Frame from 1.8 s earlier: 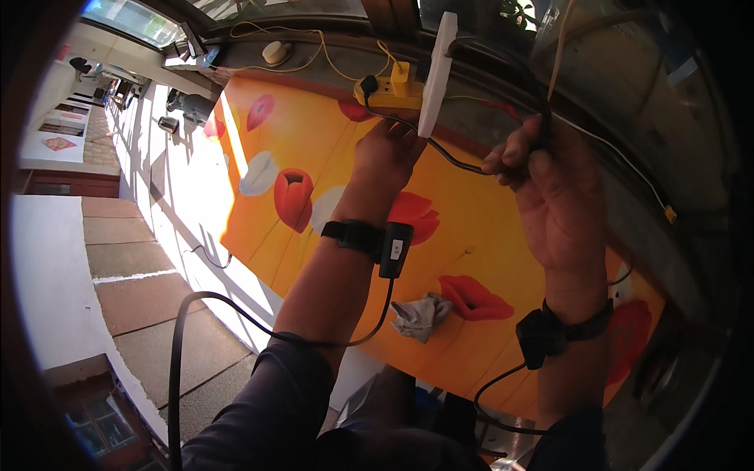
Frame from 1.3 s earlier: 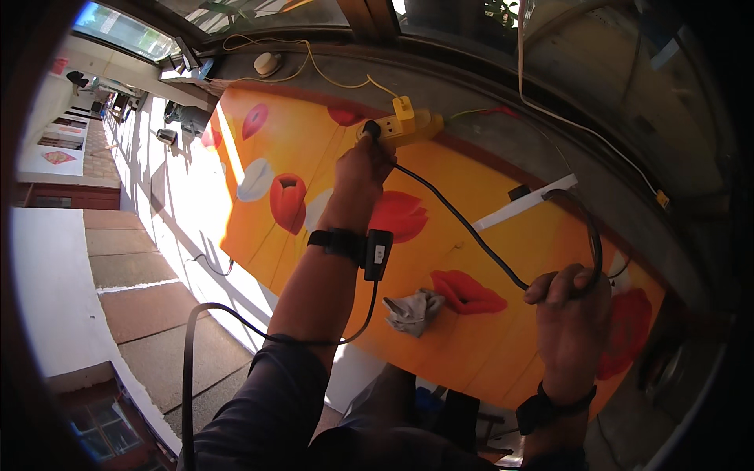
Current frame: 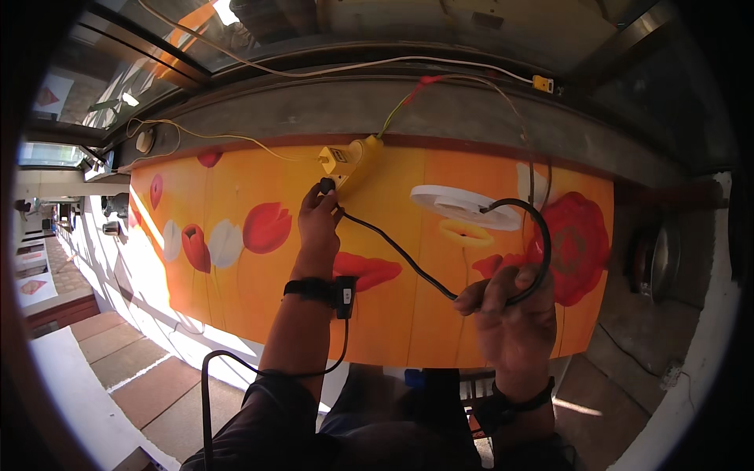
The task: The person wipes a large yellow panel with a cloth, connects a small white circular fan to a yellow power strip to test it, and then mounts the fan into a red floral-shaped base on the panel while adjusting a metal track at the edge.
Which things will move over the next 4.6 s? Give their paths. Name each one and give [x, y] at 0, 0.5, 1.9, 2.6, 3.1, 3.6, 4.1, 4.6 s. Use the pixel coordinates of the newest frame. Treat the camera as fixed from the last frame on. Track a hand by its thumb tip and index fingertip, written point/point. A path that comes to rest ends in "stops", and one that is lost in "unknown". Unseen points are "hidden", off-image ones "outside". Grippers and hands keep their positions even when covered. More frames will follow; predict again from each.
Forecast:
yellow power strip: [351, 166] [349, 168] [443, 135] [465, 119] [462, 112] stops
white round appliance base: [464, 206] [525, 250] [584, 215] [606, 213] [607, 214] [614, 219] [633, 231] [616, 248]
yellow charger with thin cable: [336, 159] [334, 165] [435, 116] [475, 101] [469, 98] stops
black power cord with plug: [398, 250] [417, 263] [523, 200] [545, 165] [539, 167] [558, 184] [568, 206] [549, 223]
left hand: [327, 193]/[325, 184] [345, 201]/[326, 180] [415, 167]/[403, 132] [420, 131]/[432, 98] [412, 127]/[402, 93] [607, 206]/[612, 195] [590, 229]/[594, 226] [558, 268]/[563, 265]
right hand: [511, 313]/[517, 282] [530, 319]/[522, 311] [625, 211]/[621, 200] [645, 192]/[631, 194] [640, 195]/[628, 197] [631, 198]/[619, 193] [625, 221]/[622, 206] [591, 284]/[592, 265]

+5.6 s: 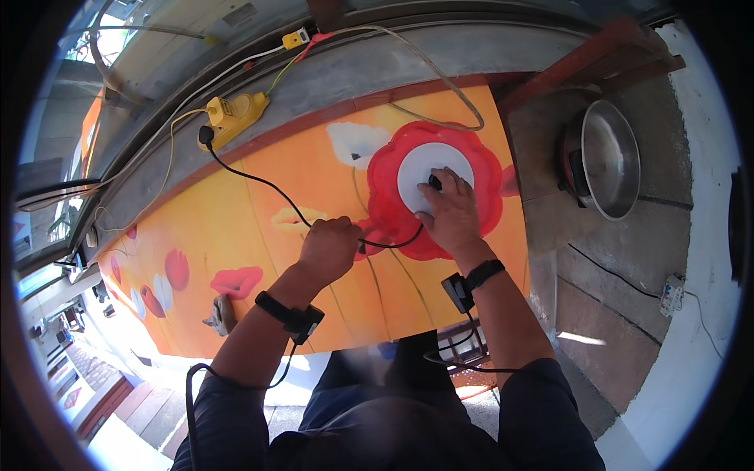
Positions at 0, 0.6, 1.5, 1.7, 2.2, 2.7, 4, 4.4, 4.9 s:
black power cord with plug: [292, 205] [282, 201] [348, 224] stops
beige cable with red tape: [429, 61] [429, 61] [434, 68] [434, 67] [437, 83] [432, 86] [466, 67] stops
left hand: [352, 242]/[356, 241] [341, 211]/[339, 204] [442, 111]/[433, 102] [418, 117]/[405, 116] [439, 120]/[426, 110] [461, 120]/[448, 104] [437, 62]/[438, 55] [428, 59]/[429, 51] [434, 60]/[436, 53]
right hand: [421, 212]/[424, 187] [443, 197]/[454, 166] [475, 113]/[468, 110] [486, 101]/[480, 97] [489, 96]/[489, 92] [492, 88]/[492, 88] [493, 84]/[491, 84] [494, 85]/[490, 84] [488, 87]/[484, 88]

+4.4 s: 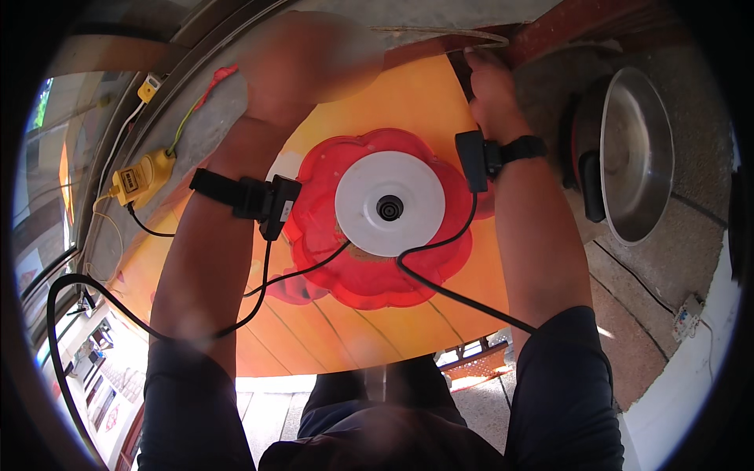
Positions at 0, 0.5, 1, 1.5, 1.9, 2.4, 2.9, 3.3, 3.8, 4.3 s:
beige cable with red tape: [412, 29] [404, 32] [403, 31] [400, 29] [403, 29] [408, 32] [340, 84] stops
left hand: [333, 38]/[334, 24] [338, 38]/[341, 25] [341, 35]/[344, 23] [342, 34]/[343, 23] [343, 34]/[345, 21] [347, 41]/[344, 23] [282, 99]/[276, 74] [261, 252]/[254, 237] [269, 236]/[262, 221] [273, 232]/[266, 218]
right hand: [464, 46]/[460, 45] [455, 50]/[450, 52] [451, 49]/[441, 54] [450, 52]/[460, 58] [451, 54]/[458, 57] [477, 107]/[464, 111] [509, 231]/[502, 225] [509, 240]/[507, 229] stops

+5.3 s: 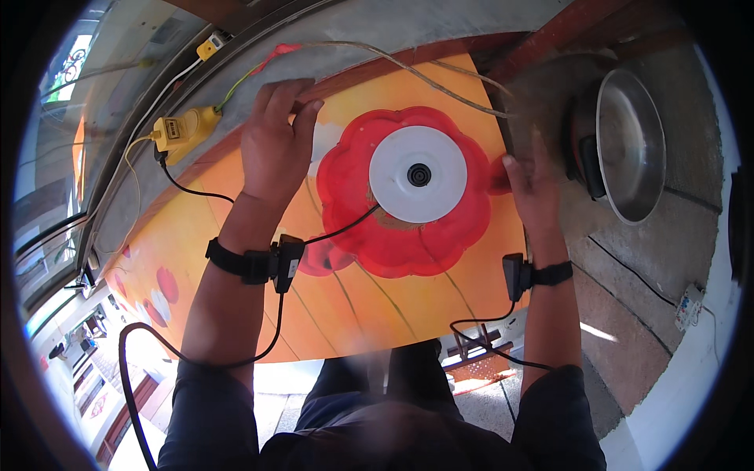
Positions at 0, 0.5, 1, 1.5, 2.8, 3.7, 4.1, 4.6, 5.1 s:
beige cable with red tape: [395, 60] [422, 32] [418, 39] [405, 43] [404, 55] [410, 42] [413, 30] outside outside
left hand: [313, 105]/[308, 88] [340, 62]/[338, 32] [342, 62]/[332, 36] [339, 61]/[331, 37] unknown
right hand: [508, 161]/[520, 141] [513, 61]/[512, 53] [501, 60]/[507, 50] [492, 64]/[505, 59] [476, 55]/[479, 55] [495, 63]/[493, 65] [513, 61]/[521, 57] [503, 61]/[509, 78] outside/[506, 13]

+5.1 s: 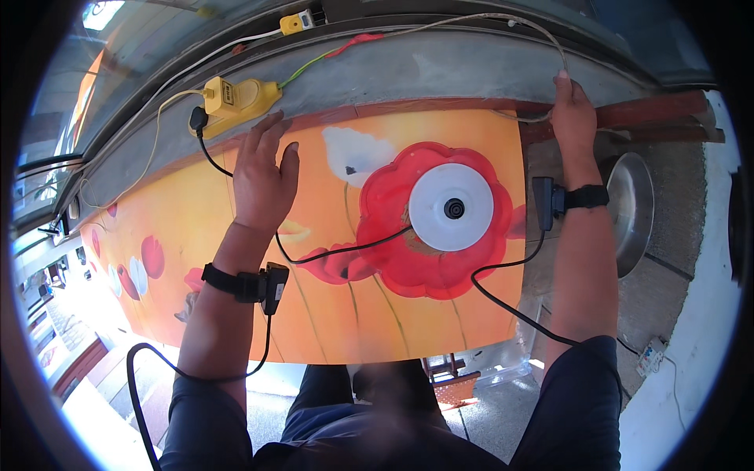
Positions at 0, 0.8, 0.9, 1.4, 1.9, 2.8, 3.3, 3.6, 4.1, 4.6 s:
beige cable with red tape: [509, 18] [493, 27] [492, 33] [494, 37] [500, 45] [488, 57] [496, 56] [506, 60] [500, 77] [500, 77]
left hand: [290, 146]/[288, 120] [381, 97]/[371, 62] [381, 96]/[370, 61] [379, 97]/[369, 64] [379, 97]/[368, 63] [381, 99]/[368, 63] [388, 100]/[372, 64] [381, 102]/[372, 69] [300, 188]/[295, 159] [199, 175]/[186, 165]
right hand: [564, 74]/[556, 85] [527, 55]/[529, 39] [525, 58]/[527, 43] [532, 61]/[535, 50] [560, 63]/[561, 73] [555, 56]/[567, 45] [559, 57]/[561, 51] [568, 64]/[577, 62] [584, 130]/[583, 121] [430, 177]/[440, 148]

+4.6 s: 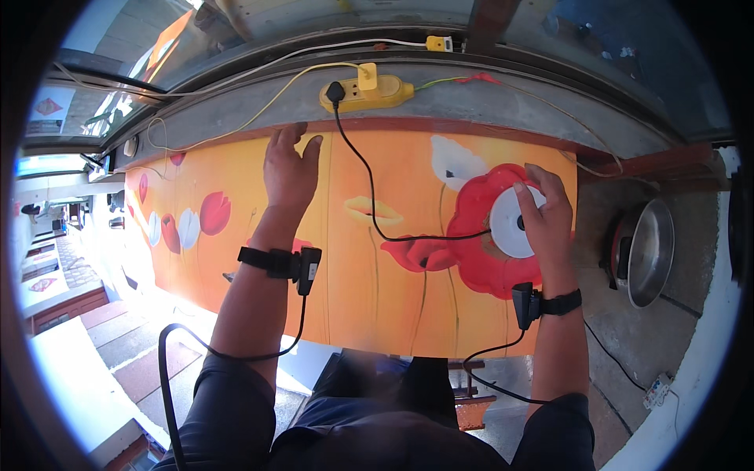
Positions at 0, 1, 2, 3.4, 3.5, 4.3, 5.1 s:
yellow charger with thin cable: [368, 77] [368, 77] [368, 77] [368, 77] [368, 77] [368, 77] [359, 49]
black power cord with plug: [375, 218] [372, 207] [370, 205] [370, 203] [369, 204] [365, 247] [366, 250]
left hand: [316, 141]/[303, 129] [345, 99]/[329, 94] [342, 98]/[329, 94] [341, 95]/[327, 91] [341, 94]/[328, 91] [333, 149]/[322, 129] [354, 66]/[356, 37]
right hand: [520, 186]/[528, 166] [389, 107]/[385, 77] [386, 109]/[384, 79] stops

